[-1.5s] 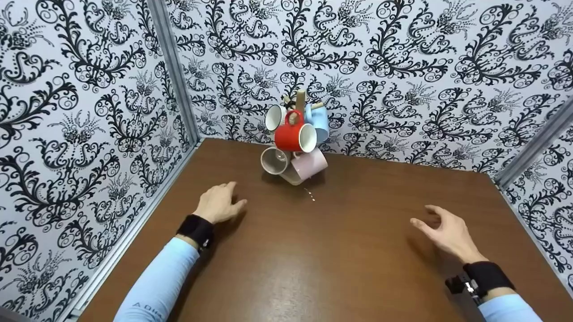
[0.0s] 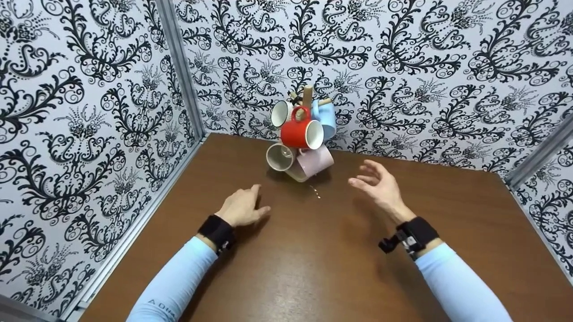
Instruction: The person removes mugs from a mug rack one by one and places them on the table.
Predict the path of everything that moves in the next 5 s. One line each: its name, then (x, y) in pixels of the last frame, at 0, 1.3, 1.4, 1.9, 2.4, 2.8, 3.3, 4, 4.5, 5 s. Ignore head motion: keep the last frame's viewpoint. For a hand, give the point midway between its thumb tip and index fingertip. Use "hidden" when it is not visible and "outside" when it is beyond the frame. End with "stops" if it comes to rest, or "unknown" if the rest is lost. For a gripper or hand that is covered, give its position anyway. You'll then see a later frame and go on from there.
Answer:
light blue mug with white inside: (326, 119) (326, 119) (326, 119) (326, 119) (326, 120) (327, 120) (329, 120) (330, 120) (335, 119) (339, 113)
left hand: (267, 201) (266, 212) (267, 212) (265, 211) (265, 210) (266, 212) (266, 214) (263, 217) stops
right hand: (360, 173) (348, 126) (347, 124) (334, 118) (329, 115) (329, 113) (331, 110) (332, 110) (336, 109) (343, 105)

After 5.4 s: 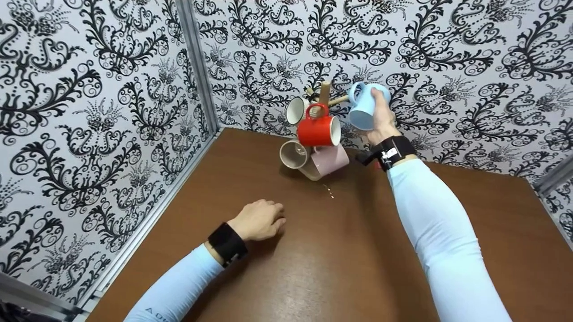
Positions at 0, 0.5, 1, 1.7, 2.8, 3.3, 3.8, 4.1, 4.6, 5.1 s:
light blue mug with white inside: (368, 106) (381, 106) (382, 120) (379, 144) (361, 186) (353, 198) (349, 208) (347, 216) (344, 221) (335, 222)
left hand: (283, 221) (293, 222) (304, 220) (310, 215) (328, 198) (332, 199) (329, 210) (327, 217) (322, 223) (313, 225)
right hand: (373, 97) (386, 97) (389, 112) (381, 134) (365, 177) (354, 194) (348, 205) (347, 213) (343, 218) (340, 221)

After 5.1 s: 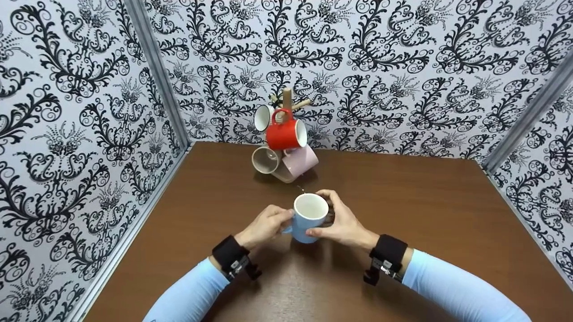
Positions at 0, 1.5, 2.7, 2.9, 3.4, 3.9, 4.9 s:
light blue mug with white inside: (309, 217) (260, 195) (223, 196) (218, 196) (209, 198) (198, 201) (188, 208)
left hand: (288, 222) (244, 208) (211, 210) (206, 211) (198, 212) (187, 216) (177, 225)
right hand: (313, 216) (326, 219) (346, 227) stops

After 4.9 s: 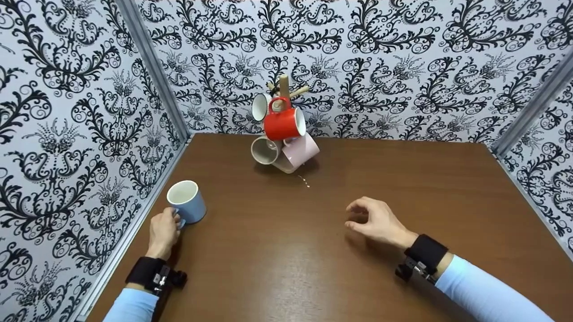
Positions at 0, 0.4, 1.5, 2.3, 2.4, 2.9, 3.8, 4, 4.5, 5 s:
left hand: (177, 219) (177, 219) (174, 215) (198, 211) (204, 213) (223, 215) (238, 220) (240, 221) (245, 230) (246, 235)
right hand: (349, 221) (345, 218) (349, 218) (347, 214) (347, 214) (344, 206) (339, 189) (339, 186) (337, 176) (331, 166)

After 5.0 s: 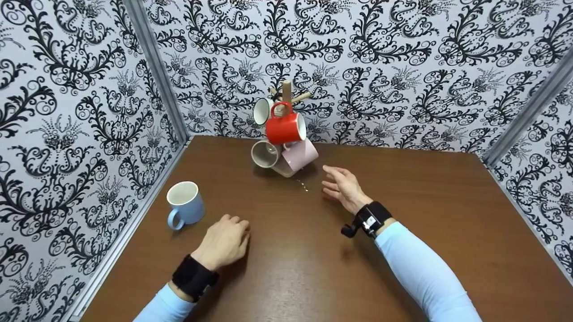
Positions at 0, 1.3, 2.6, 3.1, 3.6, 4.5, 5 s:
pink mug: (300, 155) (300, 155) (297, 157) (297, 158) (306, 155) (312, 155) (315, 160)
left hand: (246, 237) (257, 241) (260, 241) (258, 242) (258, 243) (264, 245) (270, 244)
right hand: (330, 170) (321, 157) (307, 156) (307, 155) (314, 145) (323, 140) (326, 144)

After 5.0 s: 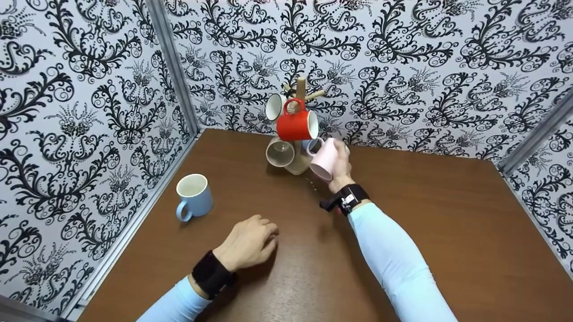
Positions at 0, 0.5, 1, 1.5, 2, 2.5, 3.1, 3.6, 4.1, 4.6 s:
pink mug: (326, 159) (330, 162) (329, 168) (322, 182) (313, 192) (310, 201) (305, 208) (303, 213) (301, 217) (301, 220)
left hand: (277, 242) (286, 242) (287, 232) (284, 221) (284, 215) (283, 209) (285, 217) (281, 222) (279, 226) (281, 228)
right hand: (337, 143) (338, 148) (331, 158) (322, 170) (311, 180) (306, 192) (298, 202) (296, 209) (294, 214) (297, 217)

